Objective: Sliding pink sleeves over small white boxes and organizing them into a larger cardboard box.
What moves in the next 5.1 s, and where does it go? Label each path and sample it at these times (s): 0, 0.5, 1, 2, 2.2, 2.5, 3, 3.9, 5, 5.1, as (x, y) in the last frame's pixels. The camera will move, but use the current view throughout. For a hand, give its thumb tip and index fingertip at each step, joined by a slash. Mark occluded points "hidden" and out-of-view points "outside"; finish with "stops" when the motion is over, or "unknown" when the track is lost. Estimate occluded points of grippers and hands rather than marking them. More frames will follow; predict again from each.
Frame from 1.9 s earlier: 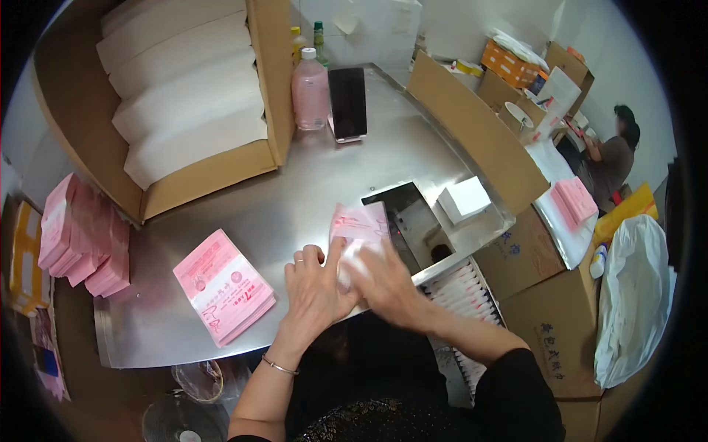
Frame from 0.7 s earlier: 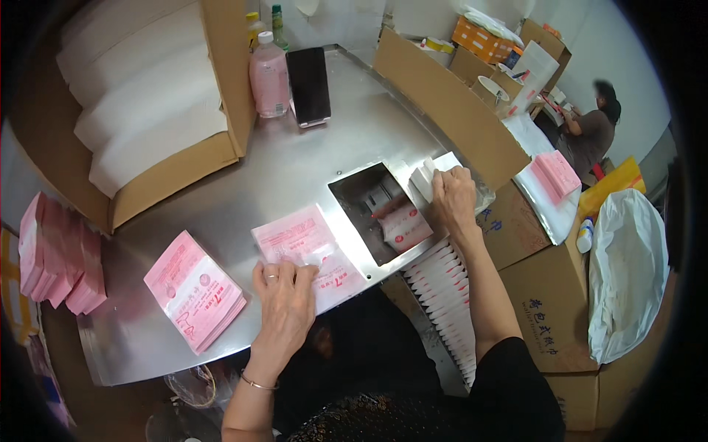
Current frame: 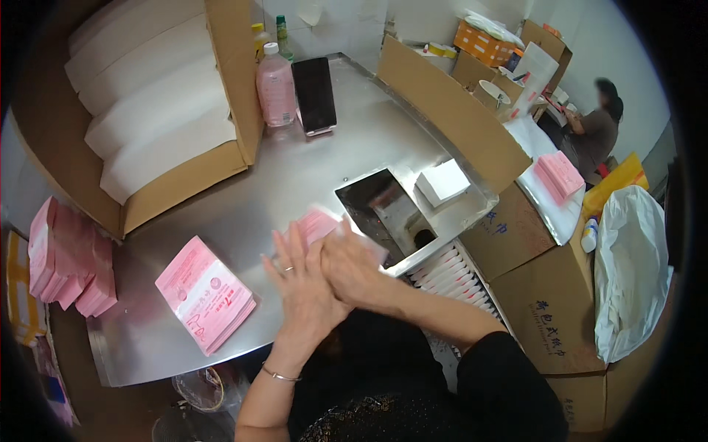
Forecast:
pink printed sleeve: (330, 241) (323, 252) (344, 266) (346, 266) (336, 257) (353, 228) (412, 239) hidden hidden hidden
pink printed sleeve: (204, 293) (204, 293) (204, 293) (204, 293) (204, 293) (204, 293) (207, 288) (343, 251) (345, 260) (352, 262)
folded white tissue bundle: hidden (442, 183) (415, 197) (438, 181) (341, 298) hidden hidden hidden hidden hidden
folded white tissue bundle: hidden hidden hidden hidden hidden hidden (441, 185) (331, 288) hidden hidden
left hand: (345, 281)/(322, 238) (343, 276)/(314, 249) (332, 291)/(326, 263) (335, 291)/(331, 263) (327, 294)/(320, 250) (311, 304)/(308, 258) (203, 319)/(195, 304) (337, 308)/(330, 271) (345, 279)/(333, 260) (348, 283)/(337, 262)
right hand: (326, 269)/(325, 256) (437, 190)/(442, 190) (445, 201)/(437, 175) (443, 194)/(439, 172) (353, 312)/(336, 295) (355, 225)/(350, 210) (435, 191)/(440, 191) (364, 295)/(350, 280) (442, 190)/(439, 182) (445, 190)/(442, 178)

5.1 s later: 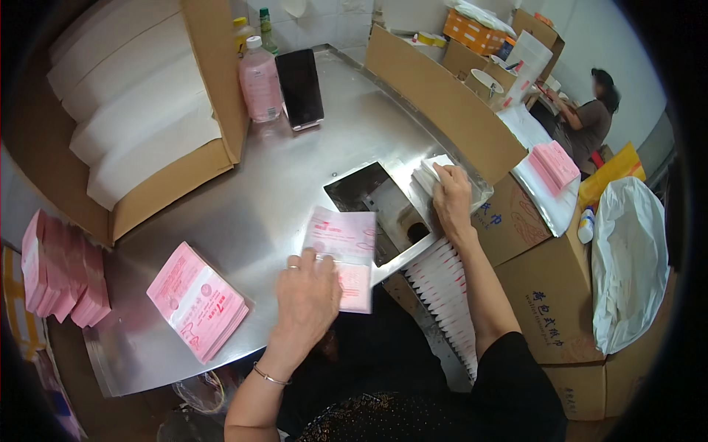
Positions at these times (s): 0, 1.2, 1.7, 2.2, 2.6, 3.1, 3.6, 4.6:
pink printed sleeve: (341, 259) (393, 215) hidden hidden hidden hidden hidden hidden
pink printed sleeve: (196, 299) (193, 300) (298, 264) (324, 265) (320, 234) (300, 268) stops
left hand: (336, 281)/(324, 261) (190, 329)/(186, 316) (291, 294)/(297, 279) (312, 297)/(318, 281) (336, 284)/(304, 239) (328, 293)/(307, 265) (130, 185)/(109, 161) (86, 62)/(56, 72)
right hand: (432, 181)/(429, 168) (424, 183)/(430, 187) (423, 183)/(430, 185) (428, 186)/(425, 168) (314, 259)/(314, 250) (298, 191)/(278, 187) (170, 78)/(183, 37) (153, 11)/outside

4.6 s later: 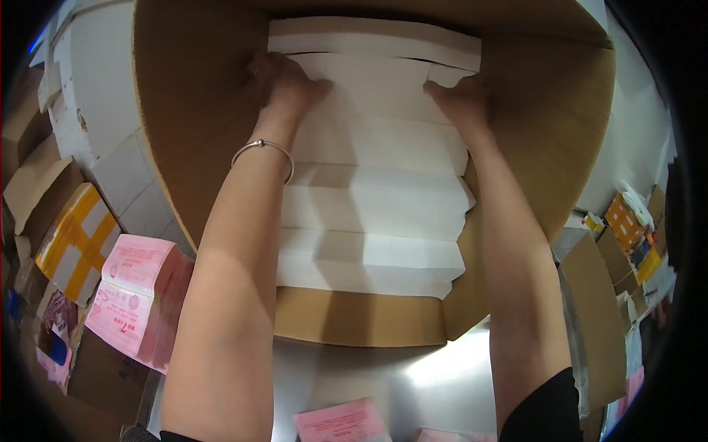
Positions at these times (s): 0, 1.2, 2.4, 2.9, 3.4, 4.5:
long white tissue stack: (371, 88) (475, 388) (478, 371) (464, 377) (449, 382) (560, 331)
short white tissue stack: hidden hidden (580, 348) (580, 348) (580, 348) (574, 397)
short white tissue stack: hidden hidden hidden (499, 383) (547, 355) (587, 361)
left hand: (315, 87)/(267, 64) (389, 388)/(342, 351) (410, 360)/(385, 322) (450, 354)/(392, 327) (432, 383)/(403, 323) (549, 320)/(533, 316)
right hand: (424, 92)/(453, 91) (510, 353)/(555, 306) (485, 379)/(507, 356) (466, 388)/(487, 356) (494, 376)/(498, 355) (566, 418)/(559, 424)

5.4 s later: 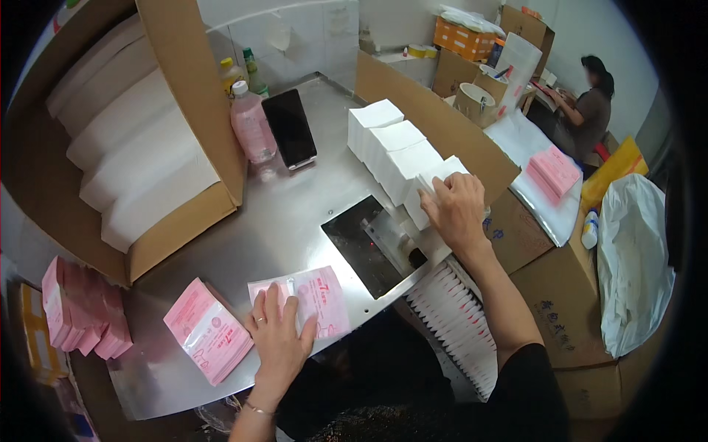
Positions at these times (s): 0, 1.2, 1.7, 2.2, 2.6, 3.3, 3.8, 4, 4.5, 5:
pink printed sleeve: (299, 306) (343, 255) (404, 263) (404, 263) hidden hidden hidden hidden hidden hidden
pink printed sleeve: (208, 329) (208, 329) (206, 325) (297, 303) (318, 299) (322, 300) (305, 301) (321, 298) (330, 293) (319, 263)
folded white tissue bundle: hidden hidden (442, 180) (441, 182) (349, 280) (352, 240) (312, 294) (321, 299) hidden hidden
left hand: (317, 324)/(300, 302) (319, 331)/(305, 291) (205, 356)/(197, 342) (300, 330)/(304, 318) (332, 330)/(315, 302) (326, 333)/(305, 296) (326, 323)/(302, 291) (339, 318)/(311, 290) (349, 315)/(322, 296) (337, 323)/(320, 282)
right hand: (432, 194)/(437, 190) (343, 257)/(341, 249) (431, 194)/(439, 184) (445, 192)/(444, 182) (349, 296)/(328, 280) (368, 278)/(346, 266) (357, 287)/(347, 274) (437, 196)/(441, 182) (444, 197)/(443, 188) (332, 278)/(329, 264)

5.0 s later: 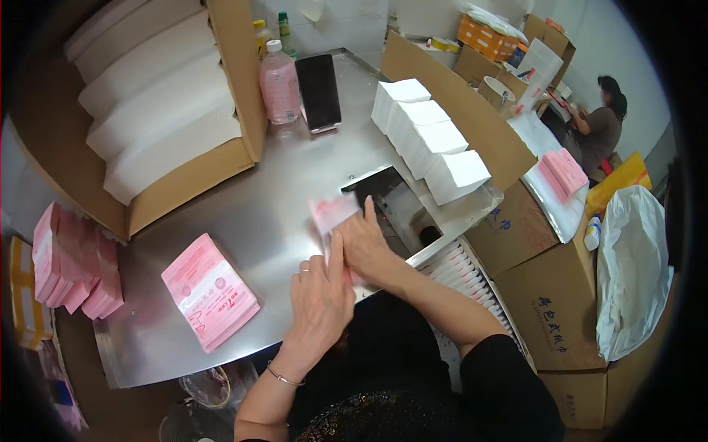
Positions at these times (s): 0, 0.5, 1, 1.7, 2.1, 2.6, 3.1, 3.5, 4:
pink printed sleeve: (337, 227) (418, 236) (418, 236) hidden hidden hidden hidden hidden hidden
pink printed sleeve: (209, 291) (209, 286) (332, 262) (340, 241) (341, 258) (362, 264) (368, 225) (413, 237) hidden
pink printed sleeve: hidden hidden (213, 290) (213, 290) (213, 290) (213, 290) (213, 290) (208, 287) (341, 266)
folded white tissue bundle: hidden (459, 166) (466, 167) (392, 223) (340, 259) (363, 286) hidden hidden hidden
folded white tissue bundle: hidden hidden hidden hidden hidden hidden hidden (460, 168) (417, 186)
left hand: (349, 291)/(338, 245) (208, 320)/(203, 310) (329, 296)/(336, 282) (352, 291)/(332, 246) (347, 288)/(333, 260) (354, 293)/(345, 269) (338, 310)/(332, 264) (207, 326)/(198, 308) (342, 304)/(341, 276)
right hand: (345, 247)/(342, 233) (447, 184)/(451, 173) (463, 178)/(463, 174) (341, 273)/(340, 265) (453, 183)/(459, 180) (447, 198)/(446, 182) (367, 225)/(366, 223) (448, 183)/(453, 175) (422, 219)/(418, 202)

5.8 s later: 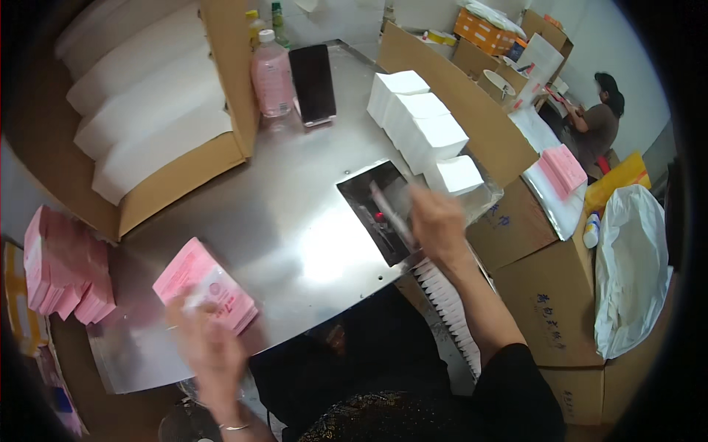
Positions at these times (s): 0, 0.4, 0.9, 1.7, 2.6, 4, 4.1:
pink printed sleeve: (392, 217) (411, 219) hidden hidden hidden hidden hidden
pink printed sleeve: (205, 285) (285, 270) (352, 267) (347, 266) (318, 267) (346, 256) (341, 243)
folded white tissue bundle: hidden (455, 167) (459, 168) (458, 166) (300, 263) hidden hidden
left hand: (250, 324)/(249, 311) (285, 309)/(288, 296) (350, 293)/(352, 280) (333, 301)/(328, 265) (335, 294)/(314, 258) (349, 296)/(337, 247) (356, 296)/(343, 245)
right hand: (411, 205)/(413, 195) (450, 177)/(454, 180) (449, 188)/(448, 170) (453, 179)/(454, 169) (433, 215)/(434, 197) (341, 273)/(333, 251) (339, 256)/(332, 235)

